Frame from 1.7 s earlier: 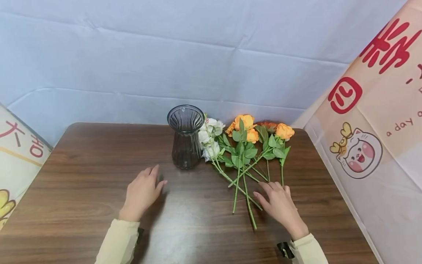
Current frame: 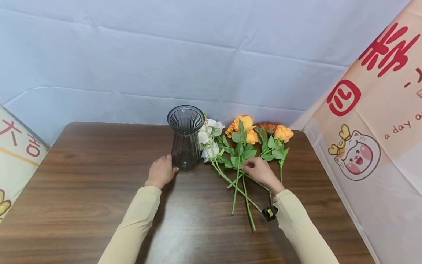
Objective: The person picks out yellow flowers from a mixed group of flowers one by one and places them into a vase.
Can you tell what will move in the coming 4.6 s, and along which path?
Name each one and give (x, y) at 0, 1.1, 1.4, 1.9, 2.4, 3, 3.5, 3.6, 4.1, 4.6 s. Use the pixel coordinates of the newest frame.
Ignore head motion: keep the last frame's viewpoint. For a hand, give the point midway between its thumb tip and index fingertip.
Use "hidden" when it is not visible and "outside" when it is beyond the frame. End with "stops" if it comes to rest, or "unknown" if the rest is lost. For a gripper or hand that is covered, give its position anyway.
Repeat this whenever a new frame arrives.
large open yellow rose: (240, 150) (244, 150) (247, 149) (252, 150) (259, 148) (267, 141) (269, 127) (270, 124) (277, 105) (279, 96)
right hand: (247, 167) (245, 166) (248, 165) (252, 166) (254, 163) (257, 155) (257, 138) (257, 135) (257, 116) (249, 106)

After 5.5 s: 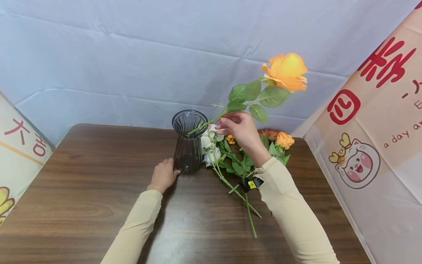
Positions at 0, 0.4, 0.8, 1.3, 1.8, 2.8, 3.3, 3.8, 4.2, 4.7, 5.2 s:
large open yellow rose: (245, 99) (204, 123) stops
right hand: (224, 119) (217, 130) (230, 130) (248, 140) (263, 157) (263, 169) (262, 167) (261, 167) (263, 167) (265, 166) (265, 163)

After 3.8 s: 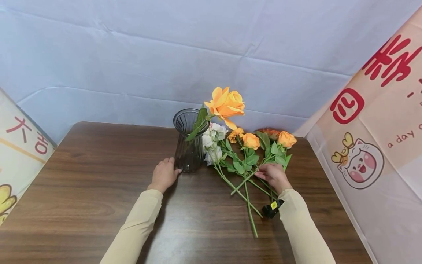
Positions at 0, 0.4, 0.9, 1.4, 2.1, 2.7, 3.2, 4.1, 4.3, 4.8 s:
half-open yellow-orange rose: (268, 158) (269, 159) (275, 159) (274, 158) (271, 151) (267, 142) (266, 135) (268, 124) (268, 124) (268, 120)
right hand: (263, 166) (264, 166) (266, 165) (266, 163) (264, 156) (258, 144) (255, 136) (256, 125) (256, 124) (256, 121)

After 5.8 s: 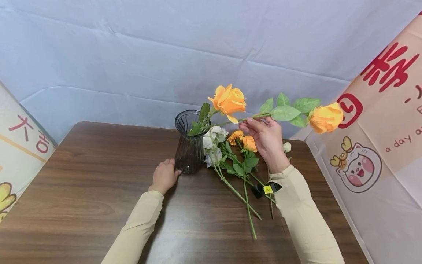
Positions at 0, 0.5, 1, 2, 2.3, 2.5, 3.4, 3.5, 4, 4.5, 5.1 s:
half-open yellow-orange rose: (271, 114) (268, 111) (262, 108) (257, 106) (255, 104) (251, 103) (238, 107) (236, 108) (232, 109) stops
right hand: (254, 117) (250, 115) (242, 115) (237, 115) (234, 116) (231, 116) (216, 121) (216, 122) (220, 126) (232, 133) (247, 148)

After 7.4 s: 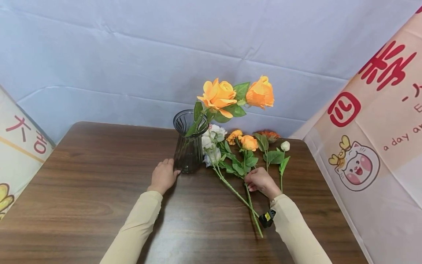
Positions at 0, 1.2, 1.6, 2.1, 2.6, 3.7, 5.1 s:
small yellow rose: (245, 175) (253, 167) (257, 165) (260, 163) (263, 159) (265, 150) (262, 134)
right hand: (250, 180) (258, 175) (260, 171) (259, 169) (261, 164) (263, 154) (259, 136)

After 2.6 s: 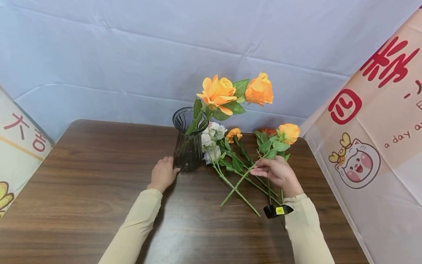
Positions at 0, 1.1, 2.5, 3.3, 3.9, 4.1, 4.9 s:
small yellow rose: (263, 157) (265, 148) (262, 131) (261, 125) (261, 124) (261, 123) (264, 118)
right hand: (261, 162) (263, 152) (259, 134) (258, 125) (259, 123) (258, 122) (261, 114)

